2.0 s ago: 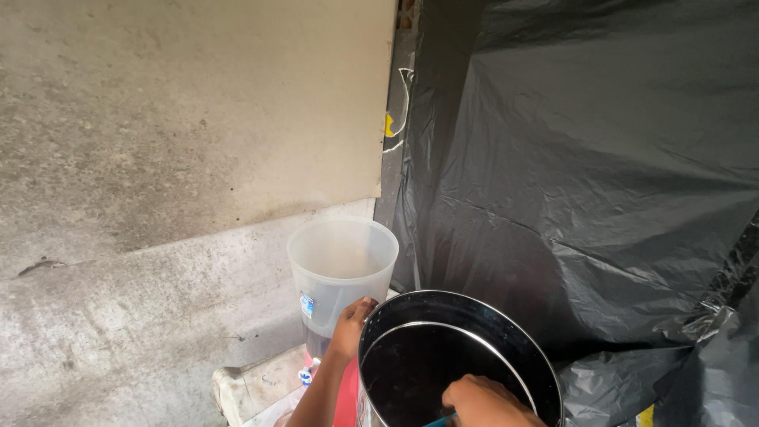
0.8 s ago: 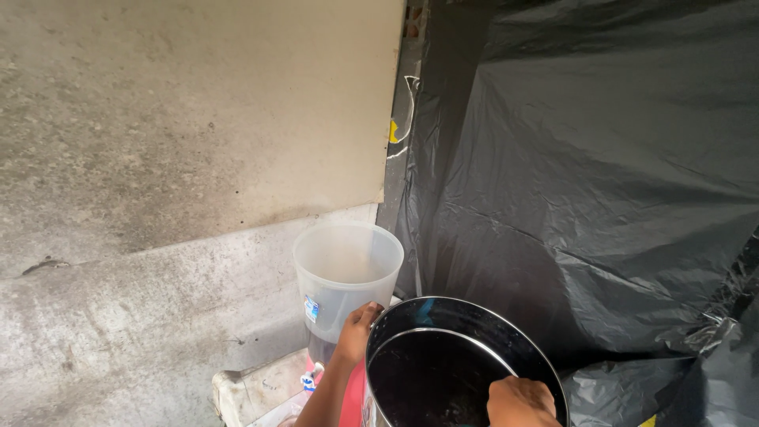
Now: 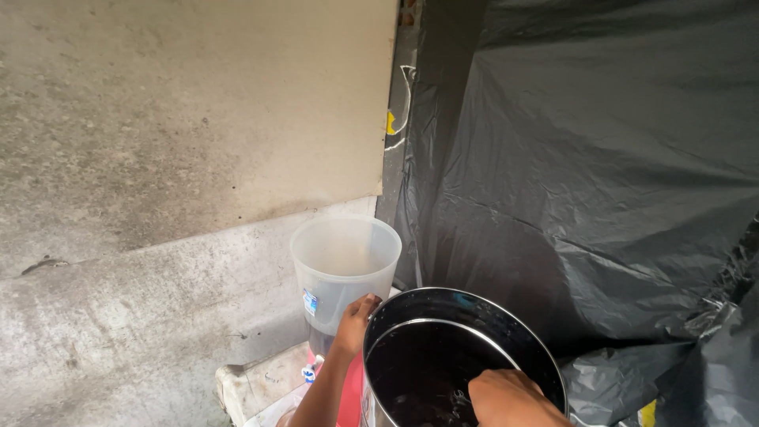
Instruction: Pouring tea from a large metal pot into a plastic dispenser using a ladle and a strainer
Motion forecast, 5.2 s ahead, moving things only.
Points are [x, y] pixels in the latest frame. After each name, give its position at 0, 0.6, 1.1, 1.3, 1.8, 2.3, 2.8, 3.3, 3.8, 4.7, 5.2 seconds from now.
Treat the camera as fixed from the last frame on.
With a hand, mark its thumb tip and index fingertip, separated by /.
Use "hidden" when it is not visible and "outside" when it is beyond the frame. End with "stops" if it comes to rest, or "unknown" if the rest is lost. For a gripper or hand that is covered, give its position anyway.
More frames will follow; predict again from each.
blue plastic ladle: hidden outside [422, 418] [418, 406] [454, 395] [442, 401] [429, 407] [416, 413] [447, 390] [431, 409] [420, 421]
right hand: [497, 418]/[501, 419] [482, 418]/outside [475, 418]/[467, 416] [485, 422]/[478, 419] [493, 402]/[491, 413] [493, 413]/[496, 423] [480, 426]/outside [460, 411]/[452, 414] [491, 392]/[484, 409] [468, 423]/outside [442, 414]/[452, 418]

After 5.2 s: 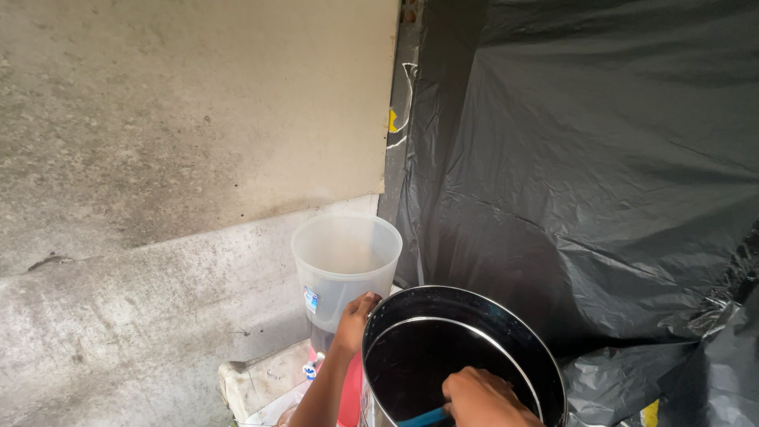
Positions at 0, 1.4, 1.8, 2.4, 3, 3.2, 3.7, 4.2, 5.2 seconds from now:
blue plastic ladle: [422, 419] hidden [448, 412] [439, 385] [480, 412] [488, 420] [474, 418] [425, 398] [485, 417]

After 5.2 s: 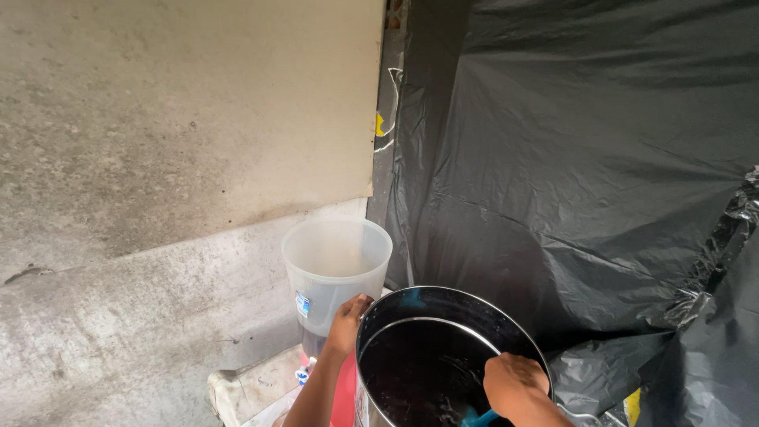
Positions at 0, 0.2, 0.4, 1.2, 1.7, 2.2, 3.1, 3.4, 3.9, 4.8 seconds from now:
blue plastic ladle: [479, 419] [491, 422] [484, 424] [416, 399] [435, 389] [478, 423] [437, 422] [409, 405] [443, 393] outside
right hand: [510, 385]/[504, 395] [509, 397]/[505, 398] [501, 409]/[498, 402] [460, 399]/[460, 404] [491, 389]/[479, 395] [498, 399]/[494, 399] [462, 415]/[471, 410] [449, 403]/[464, 402] [494, 395]/[487, 402] [496, 409]/[496, 403]

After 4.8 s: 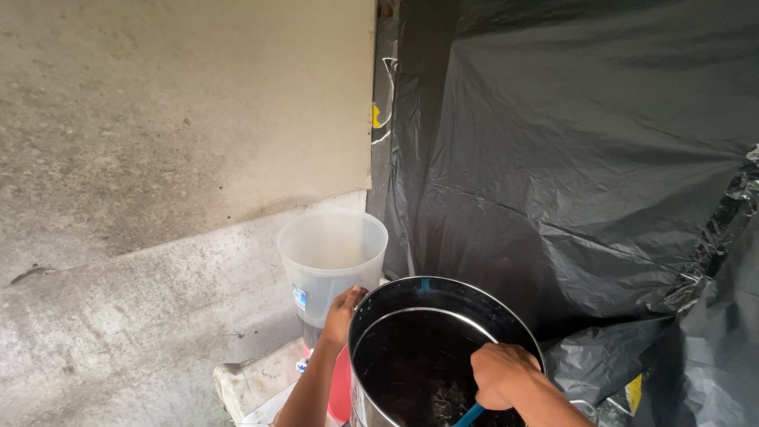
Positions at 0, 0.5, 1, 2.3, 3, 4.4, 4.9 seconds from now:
blue plastic ladle: [470, 415] [428, 400] [411, 381] [432, 364] [427, 368] [427, 371] [438, 360]
right hand: [490, 395]/[491, 389] [459, 395]/[476, 391] [455, 373]/[473, 379] [509, 367]/[500, 361] [488, 387]/[490, 383] [481, 353]/[507, 369] [497, 354]/[512, 351]

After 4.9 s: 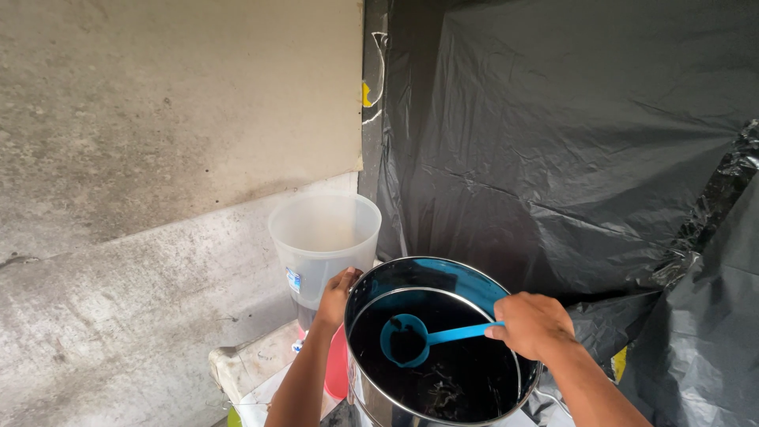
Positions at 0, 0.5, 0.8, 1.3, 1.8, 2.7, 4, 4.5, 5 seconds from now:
blue plastic ladle: [432, 338] [419, 327] [422, 329] [419, 347] [422, 351] [422, 326] [432, 331] [440, 316] [437, 315]
right hand: [489, 331]/[504, 328] [516, 319]/[493, 312] [492, 323]/[490, 298] [498, 350]/[481, 359] [493, 355]/[476, 363] [494, 341]/[501, 357] [508, 345]/[524, 357] [518, 343]/[533, 354] [516, 337]/[521, 360]

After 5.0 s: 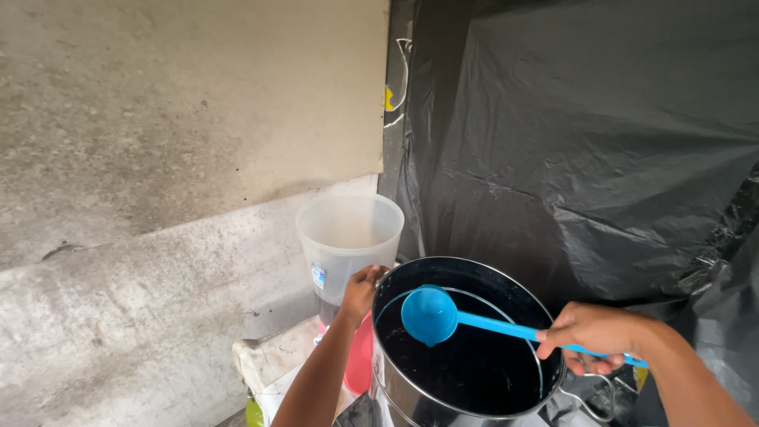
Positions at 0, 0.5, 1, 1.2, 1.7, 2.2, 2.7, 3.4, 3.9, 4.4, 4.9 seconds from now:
blue plastic ladle: [458, 318] [462, 253] [404, 227] [374, 228] [354, 248] stops
small white tea strainer: hidden [320, 400] [320, 400] [320, 400] [320, 400] [320, 400] [320, 400] [320, 400] [320, 400] [328, 380] [315, 386]
left hand: [376, 265]/[390, 274] [357, 278]/[364, 281] [326, 256]/[337, 263] [322, 253]/[332, 259] [313, 291]/[320, 296] [310, 295]/[309, 294] [299, 282]/[300, 265] [290, 403]/[302, 384] [293, 415]/[290, 415] [286, 392]/[287, 394] [265, 401]/[268, 405]
right hand: [539, 341]/[543, 363] [546, 303]/[563, 320] [451, 260]/[474, 270] [407, 249]/[425, 257] [369, 251]/[381, 255] [373, 239]/[376, 243] [292, 276]/[297, 262] [314, 411]/[313, 394] outside/[312, 421] [299, 411]/[299, 408] [272, 399]/[265, 402]

